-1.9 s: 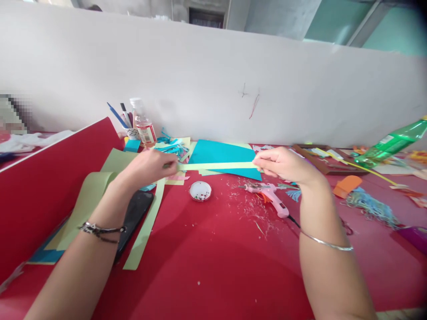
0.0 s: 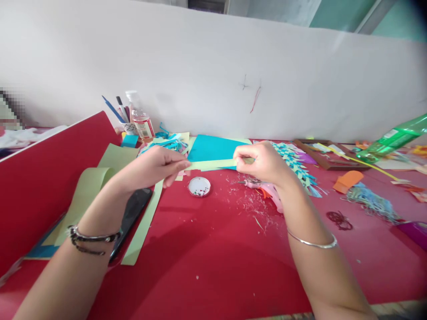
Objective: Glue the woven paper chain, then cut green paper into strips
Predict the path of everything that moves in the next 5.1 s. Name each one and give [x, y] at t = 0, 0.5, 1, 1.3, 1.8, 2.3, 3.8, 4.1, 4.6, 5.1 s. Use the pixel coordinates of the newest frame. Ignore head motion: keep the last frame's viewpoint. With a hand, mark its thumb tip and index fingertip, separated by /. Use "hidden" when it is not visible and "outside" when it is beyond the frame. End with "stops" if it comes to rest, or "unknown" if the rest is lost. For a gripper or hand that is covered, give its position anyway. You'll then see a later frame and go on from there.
light green paper strip: [212, 164] [201, 170] [208, 170] [218, 155] [220, 172] [218, 174] [205, 170] [205, 155] [210, 170] [200, 155]
left hand: [189, 165]/[169, 182] [195, 169]/[190, 181] [195, 167]/[191, 173] [166, 153]/[167, 159] [211, 171]/[208, 173] [209, 177]/[192, 193] [188, 164]/[186, 172] [155, 142]/[152, 152] [208, 174]/[194, 185] [168, 159]/[156, 171]
right hand: [242, 163]/[244, 169] [210, 169]/[206, 169] [217, 168]/[226, 181] [260, 154]/[264, 166] [229, 170]/[230, 180] [233, 171]/[236, 179] [214, 167]/[220, 177] [244, 154]/[247, 164] [221, 171]/[219, 176] [249, 152]/[246, 157]

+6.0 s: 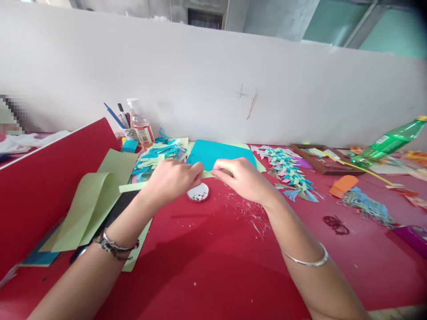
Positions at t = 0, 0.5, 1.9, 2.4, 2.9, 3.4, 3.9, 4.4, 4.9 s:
light green paper strip: [207, 174] [209, 155] [205, 180] [211, 179] [218, 150] [149, 155] [125, 140] [207, 191] [210, 214]
left hand: [195, 170]/[191, 176] [149, 142]/[146, 151] [196, 184]/[186, 199] [201, 178]/[199, 183] [164, 152]/[166, 160] [208, 170]/[203, 180] [166, 136]/[161, 157] [213, 207]/[202, 227] [215, 223]/[195, 235]
right hand: [214, 171]/[219, 181] [257, 156]/[261, 167] [224, 171]/[219, 170] [217, 176]/[222, 185] [274, 144]/[276, 154] [214, 169]/[215, 174] [225, 167]/[230, 173] [206, 173]/[222, 165] [204, 172]/[214, 175]

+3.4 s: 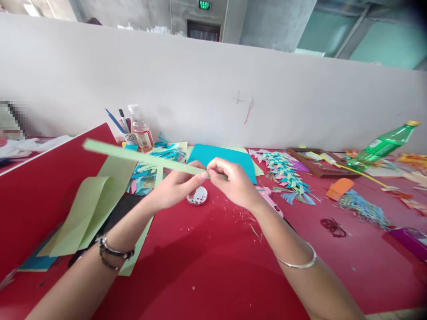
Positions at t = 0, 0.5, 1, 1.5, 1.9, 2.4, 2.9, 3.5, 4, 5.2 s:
light green paper strip: [150, 159] [127, 145] [206, 194] [208, 217] [214, 233] [198, 235] [205, 247] [204, 249] [222, 244] [187, 240]
left hand: [206, 173]/[202, 183] [166, 141]/[162, 161] [211, 210]/[201, 230] [214, 226]/[194, 238] [202, 171]/[196, 177] [198, 176]/[193, 181] [202, 171]/[196, 183] [202, 165]/[191, 181] [206, 171]/[199, 184] [200, 165]/[187, 183]
right hand: [212, 173]/[213, 177] [222, 171]/[227, 177] [204, 177]/[220, 169] [202, 175]/[212, 178] [189, 194]/[197, 191] [203, 179]/[209, 179] [204, 175]/[208, 184] [204, 172]/[213, 186] [206, 167]/[215, 181] [204, 174]/[212, 189]

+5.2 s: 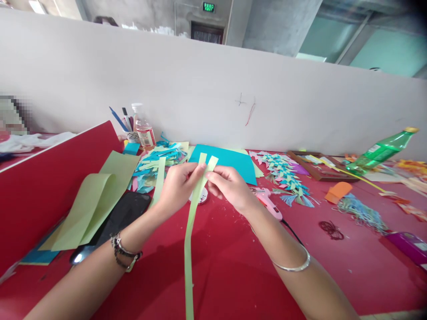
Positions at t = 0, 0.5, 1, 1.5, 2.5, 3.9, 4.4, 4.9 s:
light green paper strip: [188, 236] [189, 217] [197, 208] [197, 202] [197, 193] [200, 182] [200, 180] [200, 173]
left hand: [202, 164]/[189, 181] [207, 167]/[203, 189] [208, 166]/[206, 189] [204, 164]/[203, 187] stops
right hand: [205, 173]/[213, 188] [212, 164]/[216, 181] [212, 166]/[218, 181] [211, 167]/[217, 183] [209, 169]/[213, 186] [213, 164]/[218, 180] [214, 164]/[219, 180] [212, 166]/[216, 182]

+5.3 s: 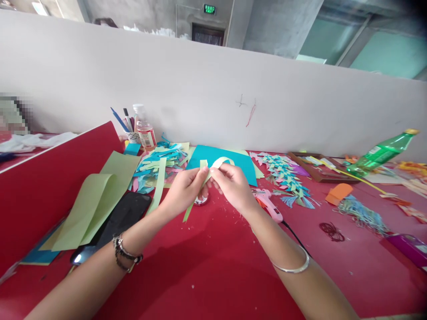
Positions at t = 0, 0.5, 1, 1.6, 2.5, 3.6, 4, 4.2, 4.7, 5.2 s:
light green paper strip: [204, 169] [203, 165] [203, 166] [204, 163] [199, 173] [201, 173] [201, 173] [193, 188] [169, 182] [206, 193]
light green paper strip: hidden hidden hidden hidden hidden hidden hidden [227, 159] [208, 222] [213, 248]
left hand: [208, 167]/[206, 192] [209, 168]/[206, 191] [209, 168]/[205, 193] [209, 168]/[204, 191] [204, 164]/[203, 192] [204, 165]/[203, 192] [208, 168]/[201, 190] [198, 159]/[198, 180] [182, 144]/[189, 163] unknown
right hand: [210, 168]/[216, 183] [212, 165]/[218, 181] [216, 162]/[222, 178] [217, 162]/[223, 178] [208, 168]/[216, 180] [211, 166]/[218, 180] [208, 169]/[213, 180] [214, 165]/[219, 178] [214, 245]/[222, 255] [242, 240]/[236, 212]

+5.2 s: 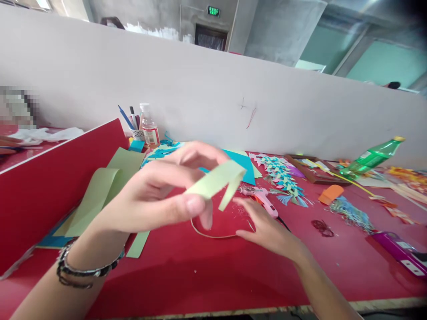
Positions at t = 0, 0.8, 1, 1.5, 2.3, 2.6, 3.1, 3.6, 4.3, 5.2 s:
light green paper strip: [217, 180] [205, 236] [213, 251] [207, 228] [222, 223] [217, 221] stops
light green paper strip: [213, 237] [218, 225] [219, 231] [226, 229] [274, 193] [256, 210] [221, 232] [215, 232] [214, 217] [215, 214]
left hand: [216, 202]/[209, 228] [183, 224]/[197, 201] [194, 236]/[202, 226] [193, 227]/[199, 222] [191, 226]/[197, 216] [195, 215]/[199, 196] [205, 235]/[201, 242] [166, 222]/[166, 212] [136, 253]/[143, 233] [144, 209]/[138, 188]
right hand: [241, 230]/[235, 206] [237, 239]/[231, 218] [222, 254]/[216, 224] [231, 229]/[228, 234] [280, 208]/[279, 210] [265, 221]/[260, 221] [233, 231]/[233, 239] [247, 218]/[240, 216] [219, 218]/[213, 216] [222, 213]/[218, 215]

